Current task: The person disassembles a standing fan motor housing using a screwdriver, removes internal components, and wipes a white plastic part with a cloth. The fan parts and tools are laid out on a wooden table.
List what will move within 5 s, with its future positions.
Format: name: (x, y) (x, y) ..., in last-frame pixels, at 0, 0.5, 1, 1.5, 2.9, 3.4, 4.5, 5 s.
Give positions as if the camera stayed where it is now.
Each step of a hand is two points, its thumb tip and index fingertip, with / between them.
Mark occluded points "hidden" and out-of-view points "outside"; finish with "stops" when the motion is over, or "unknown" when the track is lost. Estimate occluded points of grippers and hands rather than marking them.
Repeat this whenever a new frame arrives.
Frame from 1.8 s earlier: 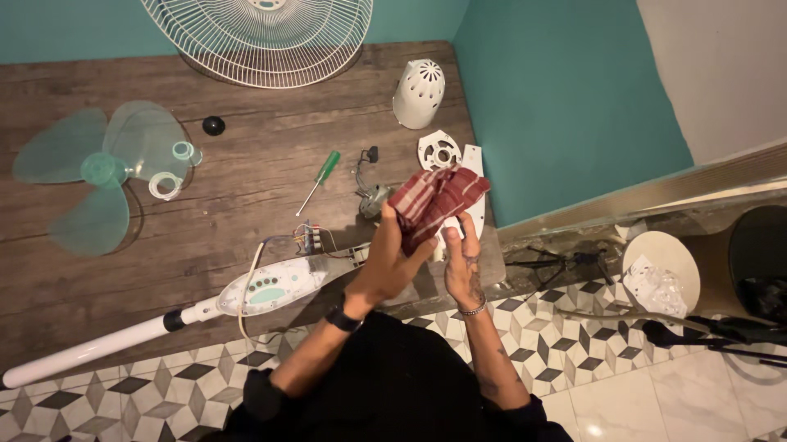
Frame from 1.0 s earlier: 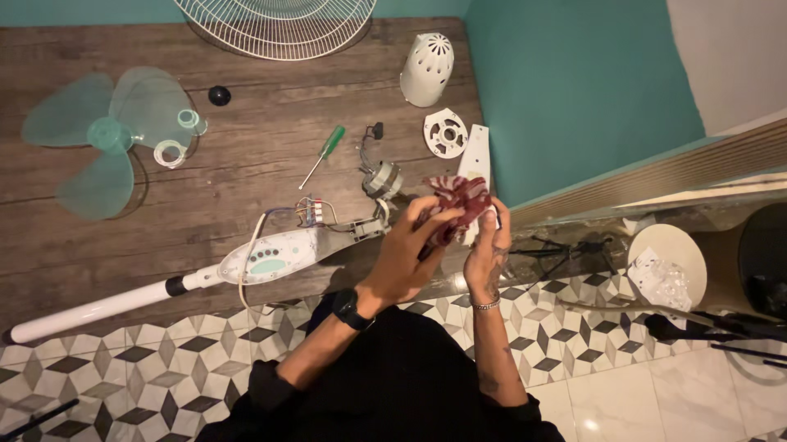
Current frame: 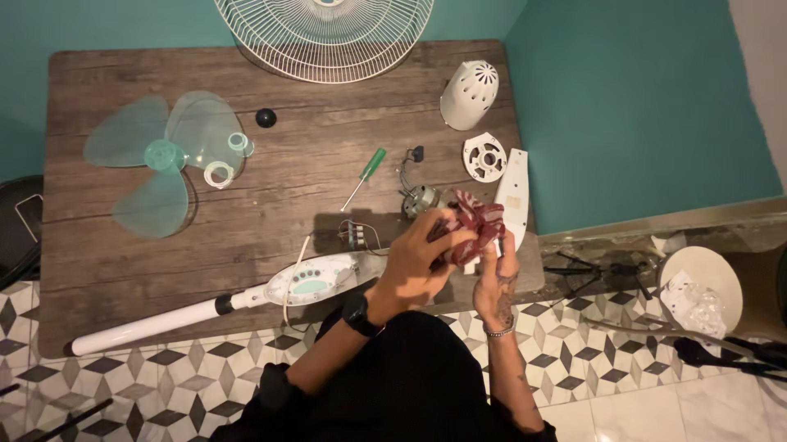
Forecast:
red checked cloth: (470, 230) (444, 213) (445, 216) (441, 218) (438, 218) (436, 216) (431, 218) (429, 211)
small white plastic gearbox part: (481, 258) (463, 247) (460, 248) (461, 248) (456, 249) (444, 256) (443, 253) (445, 248)
left hand: (454, 263)/(471, 233) (433, 247)/(446, 220) (427, 249)/(443, 220) (433, 249)/(442, 222) (437, 244)/(442, 222) (437, 244)/(440, 220) (428, 246)/(433, 219) (427, 239)/(432, 211)
right hand: (490, 240)/(490, 225) (472, 236)/(476, 220) (467, 232)/(480, 215) (471, 232)/(483, 219) (467, 229)/(478, 218) (456, 233)/(469, 219) (455, 234)/(474, 216) (454, 226)/(478, 204)

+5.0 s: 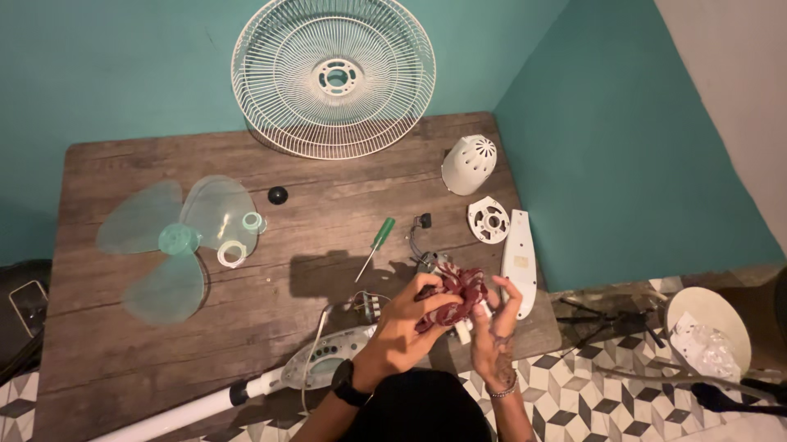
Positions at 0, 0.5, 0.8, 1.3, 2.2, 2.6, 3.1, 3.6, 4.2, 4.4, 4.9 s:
red checked cloth: (454, 297) (459, 296) (457, 296) (457, 287) (452, 286) (443, 286) (443, 292) (443, 286) (443, 276) (453, 282) (447, 276)
small white plastic gearbox part: (469, 325) (466, 327) (465, 327) (489, 290) (478, 284) stops
left hand: (455, 324)/(458, 297) (454, 321)/(461, 298) (455, 321)/(461, 298) (458, 319)/(462, 289) (449, 325)/(461, 292) (441, 324)/(450, 291) (440, 330)/(455, 296) (442, 321)/(451, 290) (439, 314)/(451, 279) (439, 319)/(457, 292) (439, 313)/(456, 284)
right hand: (477, 303)/(496, 278) (474, 306)/(494, 277) (474, 305)/(492, 277) (501, 281)/(502, 262) (492, 263)/(483, 255) (490, 263)/(483, 255) (493, 264)/(486, 256) (491, 266)/(486, 257) (478, 269)/(475, 262) stops

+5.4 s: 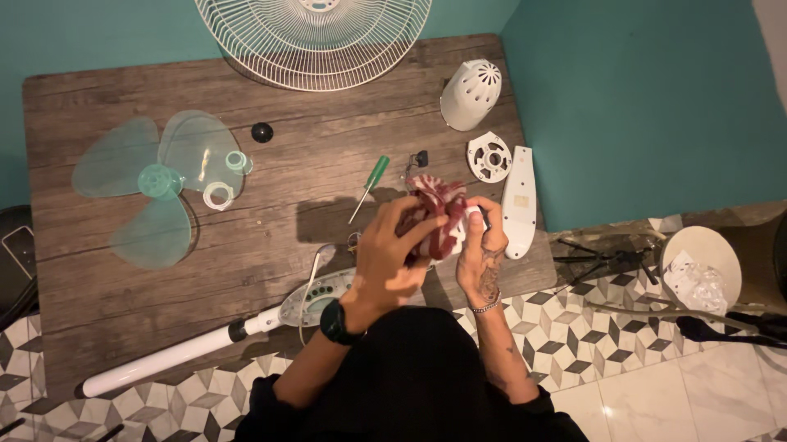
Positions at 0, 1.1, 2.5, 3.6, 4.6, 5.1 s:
red checked cloth: (439, 214) (442, 231) (320, 195) (321, 202) stops
small white plastic gearbox part: (469, 223) (485, 217) (483, 239) (417, 187) (370, 134) (364, 131)
grey metal fan motor: hidden hidden (428, 208) hidden (420, 190) (422, 188)
left hand: (430, 250)/(441, 218) (426, 268)/(452, 242) (332, 226)/(329, 200) (415, 196)/(404, 169) (367, 139)/(361, 123) (353, 128)/(352, 111)
right hand: (474, 209)/(467, 202) (506, 200)/(486, 193) (505, 221)/(492, 218) (418, 173)/(421, 163) (432, 163)/(436, 157) (439, 164)/(440, 159)

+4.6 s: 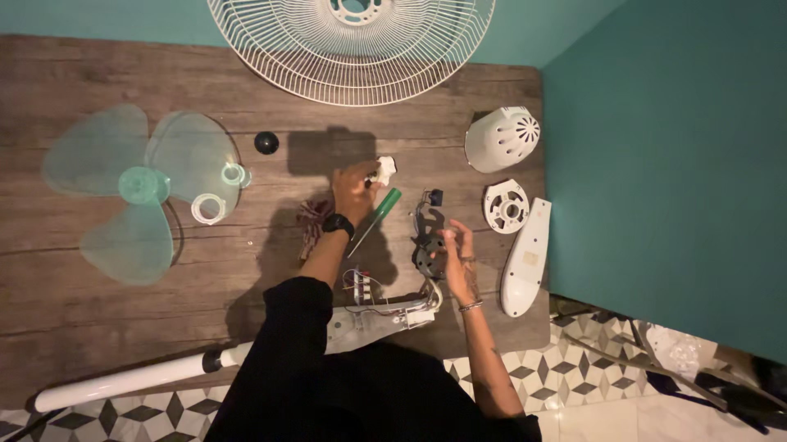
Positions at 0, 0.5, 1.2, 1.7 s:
small white plastic gearbox part: (384, 171) (377, 161) (362, 169) (362, 169)
left hand: (381, 185)/(378, 167) (367, 165)/(369, 146) (336, 209)/(304, 176) (319, 251)/(308, 224)
right hand: (449, 234)/(453, 222) (456, 234)/(457, 223) (460, 256)/(480, 241) (420, 280)/(453, 244)

